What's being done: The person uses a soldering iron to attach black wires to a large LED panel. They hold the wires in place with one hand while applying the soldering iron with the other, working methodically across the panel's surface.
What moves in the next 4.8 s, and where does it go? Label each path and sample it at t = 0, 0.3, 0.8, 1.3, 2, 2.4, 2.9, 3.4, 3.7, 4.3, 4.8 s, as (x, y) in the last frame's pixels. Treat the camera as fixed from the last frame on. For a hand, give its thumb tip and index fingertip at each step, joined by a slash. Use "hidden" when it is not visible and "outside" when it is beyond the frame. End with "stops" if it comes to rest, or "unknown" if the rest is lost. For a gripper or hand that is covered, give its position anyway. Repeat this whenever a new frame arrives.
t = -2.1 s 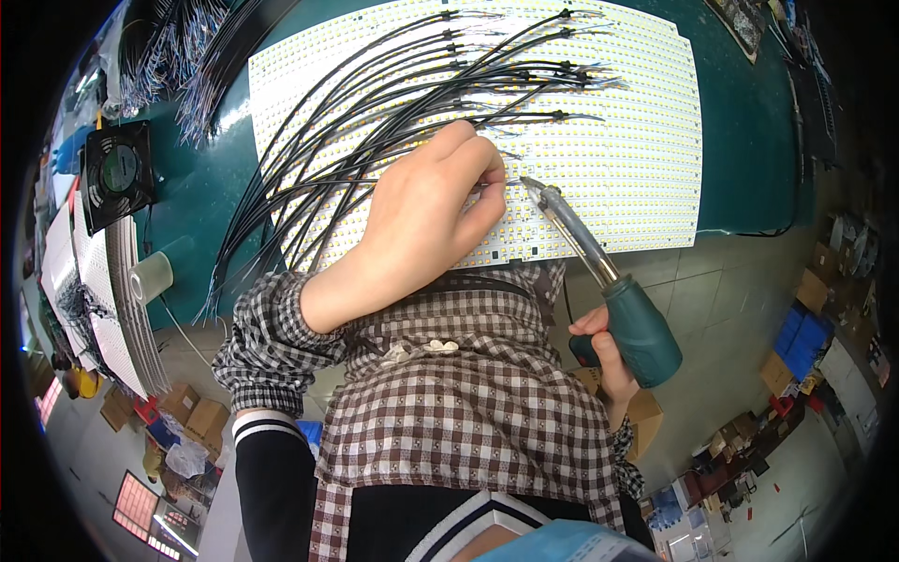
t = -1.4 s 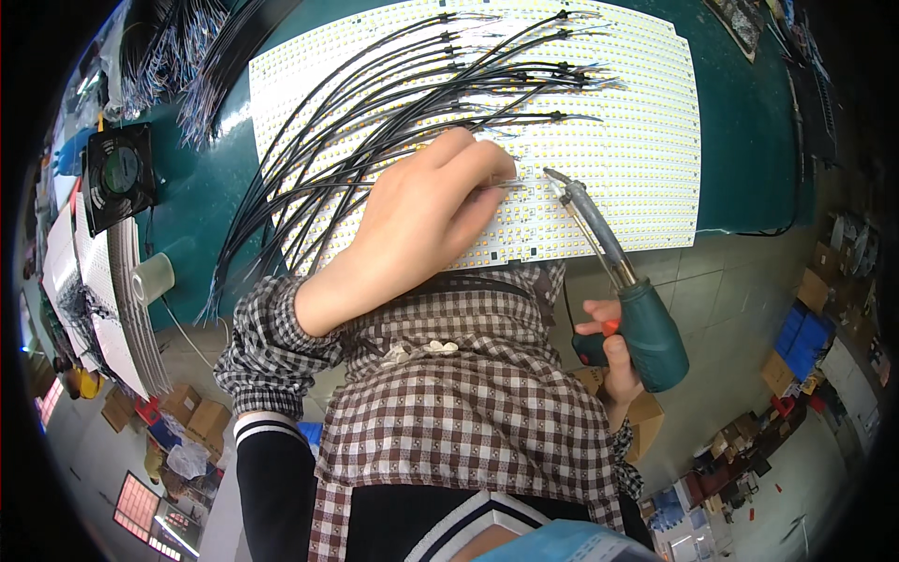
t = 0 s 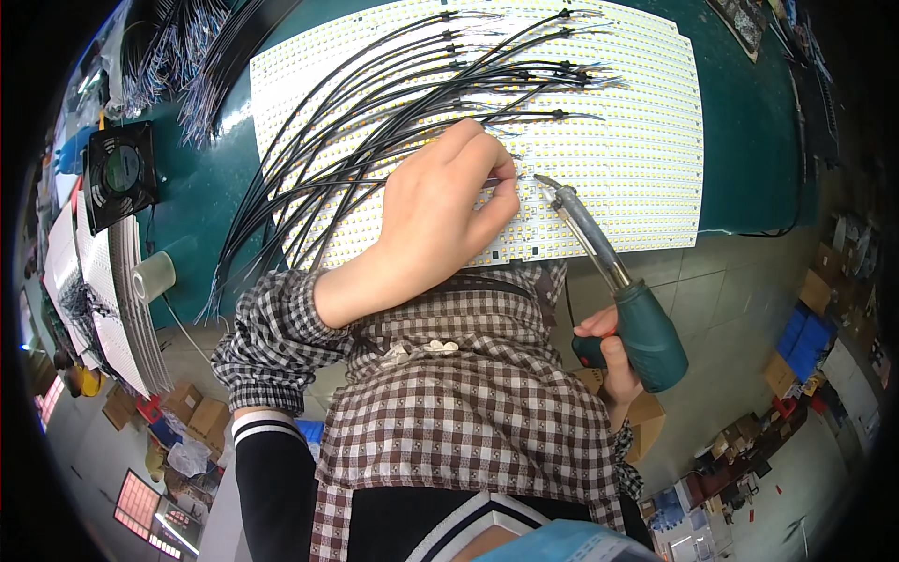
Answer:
green soldering gun: (629, 291) (624, 292) (621, 294) (621, 282) (646, 279) (673, 278) (688, 282) (676, 278) (662, 287) (641, 302) (623, 303)
black wire with stripped leads: (346, 181) (348, 185) (350, 187) (346, 178) (340, 163) stops
black wire with stripped leads: (402, 140) (402, 140) (402, 140) (402, 140) (402, 140) (337, 152) (381, 147) (352, 159) (350, 168) (354, 174) (354, 177)
right hand: (608, 336)/(599, 320) (601, 337)/(594, 321) (600, 338)/(591, 325) (600, 328)/(592, 316) (624, 326)/(616, 290) (647, 328)/(636, 307) (666, 337)/(654, 287) (653, 332)/(636, 292) (638, 342)/(632, 289) (611, 355)/(613, 317) (600, 349)/(594, 329)

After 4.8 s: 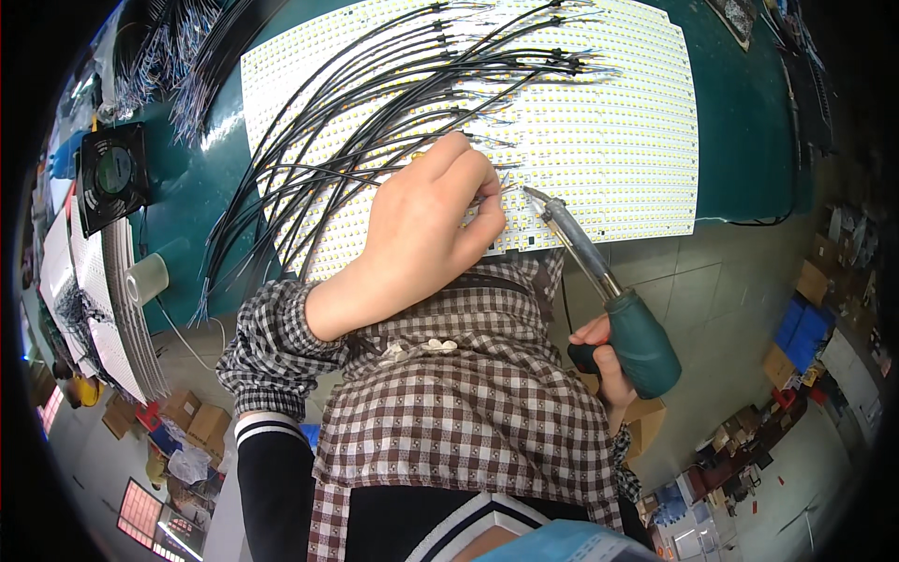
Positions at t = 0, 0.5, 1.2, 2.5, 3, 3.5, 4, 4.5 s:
green soldering gun: (621, 299) (614, 298) (631, 284) (621, 285) (615, 283) (624, 284) (657, 273) (690, 276)
black wire with stripped leads: (347, 177) (346, 172) (344, 164) (347, 162) (345, 163) (345, 163) (325, 163) (325, 163)
black wire with stripped leads: (479, 105) (479, 105) (479, 105) (479, 105) (479, 105) (479, 105) (487, 91) (377, 113)
right hand: (599, 347)/(592, 327) (592, 344)/(587, 332) (610, 334)/(598, 316) (602, 334)/(593, 319) (595, 330)/(588, 319) (603, 332)/(593, 316) (636, 323)/(627, 280) (668, 324)/(654, 291)

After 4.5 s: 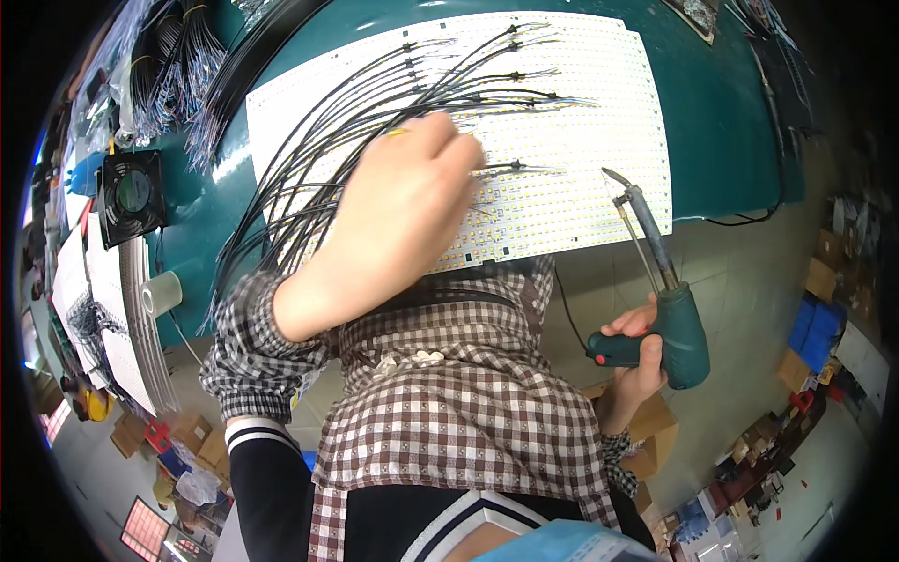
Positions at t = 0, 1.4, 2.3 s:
green soldering gun: (673, 291) (633, 309) (599, 314)
black wire with stripped leads: (362, 157) (359, 182) (363, 185)
left hand: (471, 184)/(470, 170) (468, 227)/(461, 221) (465, 231)/(460, 226)
right hand: (652, 340)/(640, 308) (611, 362)/(607, 311) (580, 360)/(575, 346)

